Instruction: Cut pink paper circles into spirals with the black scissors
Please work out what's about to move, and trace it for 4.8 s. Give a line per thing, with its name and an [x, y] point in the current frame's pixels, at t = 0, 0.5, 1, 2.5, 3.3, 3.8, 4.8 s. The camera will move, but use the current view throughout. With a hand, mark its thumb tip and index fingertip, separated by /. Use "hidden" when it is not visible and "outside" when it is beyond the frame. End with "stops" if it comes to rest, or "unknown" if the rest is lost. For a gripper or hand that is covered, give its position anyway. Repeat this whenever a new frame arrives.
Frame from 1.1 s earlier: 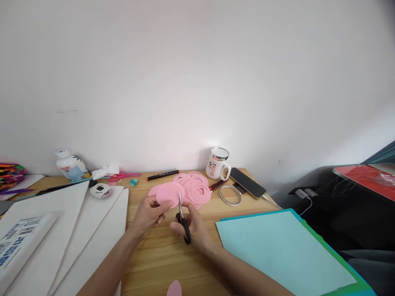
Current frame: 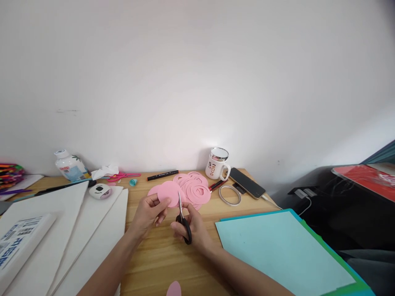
left hand: [174, 200]/[167, 208] [175, 204]/[166, 213] [175, 203]/[165, 211] [173, 201]/[165, 209] [179, 206]/[172, 214] [177, 205]/[169, 213] [176, 205]/[168, 213]
right hand: [169, 226]/[177, 209] [171, 224]/[178, 207] [171, 222]/[178, 207] [173, 219]/[179, 206] [171, 224]/[179, 207] [172, 219]/[179, 205] [171, 223]/[178, 206]

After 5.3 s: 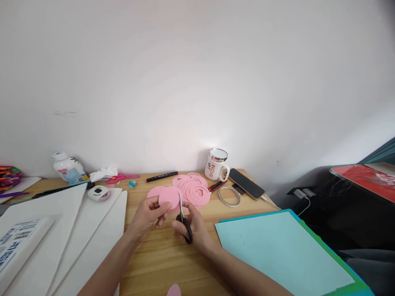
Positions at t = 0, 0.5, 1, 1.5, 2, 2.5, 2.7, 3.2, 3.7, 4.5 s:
left hand: [174, 205]/[166, 212] [175, 206]/[168, 215] [176, 208]/[168, 217] [175, 208]/[168, 215] [174, 205]/[167, 212] [175, 207]/[169, 214] [175, 207]/[167, 212] [171, 199]/[164, 209] [178, 208]/[168, 221] [175, 205]/[167, 217]
right hand: [171, 224]/[177, 208] [167, 230]/[175, 212] [167, 235]/[175, 211] [167, 232]/[176, 212] [169, 228]/[176, 210] [169, 229]/[178, 211] [170, 228]/[177, 210] [170, 225]/[177, 210] [168, 233]/[176, 211] [169, 228]/[177, 211]

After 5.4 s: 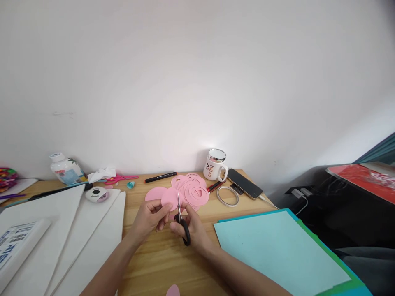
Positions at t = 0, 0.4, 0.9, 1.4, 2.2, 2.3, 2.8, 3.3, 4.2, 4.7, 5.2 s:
left hand: [174, 205]/[165, 219] [172, 204]/[163, 218] [173, 204]/[165, 216] [173, 207]/[163, 217] [171, 202]/[163, 213] [172, 202]/[164, 214] [172, 205]/[161, 215] [168, 199]/[162, 209] [174, 207]/[167, 220] [171, 203]/[163, 218] [174, 206]/[169, 218]
right hand: [168, 229]/[176, 212] [168, 228]/[176, 210] [167, 229]/[175, 215] [168, 230]/[174, 219] [168, 228]/[173, 221] [167, 230]/[172, 222] [168, 231]/[173, 219] [167, 232]/[172, 222] [165, 241]/[171, 223] [166, 237]/[173, 226] [166, 238]/[171, 221]

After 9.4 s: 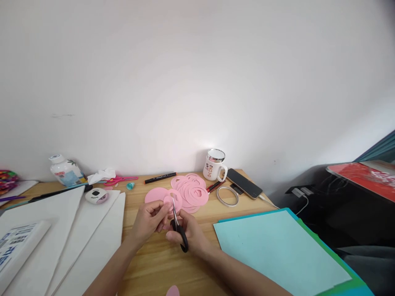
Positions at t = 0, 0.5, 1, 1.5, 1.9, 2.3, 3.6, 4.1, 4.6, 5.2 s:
black scissors: [177, 226] [178, 225] [194, 205] [186, 211] [182, 218] [190, 208] [209, 192] [206, 194] [195, 203] [194, 203]
pink paper circle: [170, 204] [170, 206] [171, 226] [172, 226] [170, 230] [170, 217] [189, 189] [189, 195] stops
small pink paper offcut: hidden hidden [169, 269] [186, 270] stops
left hand: [172, 204]/[164, 220] [172, 205]/[161, 222] [167, 241]/[167, 243] [173, 224]/[174, 217] [173, 225]/[172, 220] [174, 209]/[166, 217] [161, 207]/[160, 199] [161, 207]/[161, 206] [161, 208]/[161, 208] [158, 204]/[160, 207]
right hand: [165, 243]/[170, 223] [165, 239]/[172, 225] [182, 204]/[187, 205] [180, 215]/[183, 208] [185, 221]/[180, 214] [181, 210]/[188, 203] [198, 190]/[204, 187] [196, 190]/[201, 189] [184, 201]/[190, 201] [183, 202]/[188, 201]

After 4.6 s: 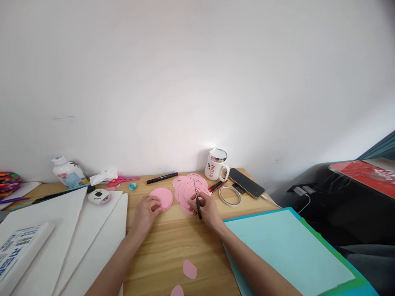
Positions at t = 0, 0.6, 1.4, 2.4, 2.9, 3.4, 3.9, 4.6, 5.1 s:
black scissors: [197, 202] [197, 202] [197, 202] [183, 224] [183, 223] [184, 220] stops
pink paper circle: [161, 199] [161, 197] [178, 198] [163, 202] [163, 201] [166, 202] stops
left hand: [164, 208]/[164, 207] [161, 203]/[163, 207] [179, 209]/[176, 218] [177, 206]/[176, 223] [178, 205]/[178, 223] [179, 206]/[178, 223] [178, 207]/[176, 225] [177, 205]/[176, 221] [179, 209]/[173, 225]
right hand: [187, 200]/[192, 201] [185, 202]/[190, 200] [184, 206]/[190, 199] [173, 237]/[179, 220] [174, 233]/[178, 221] [174, 230]/[181, 219] [176, 229]/[182, 220] [172, 228]/[179, 220] [177, 230]/[181, 216]

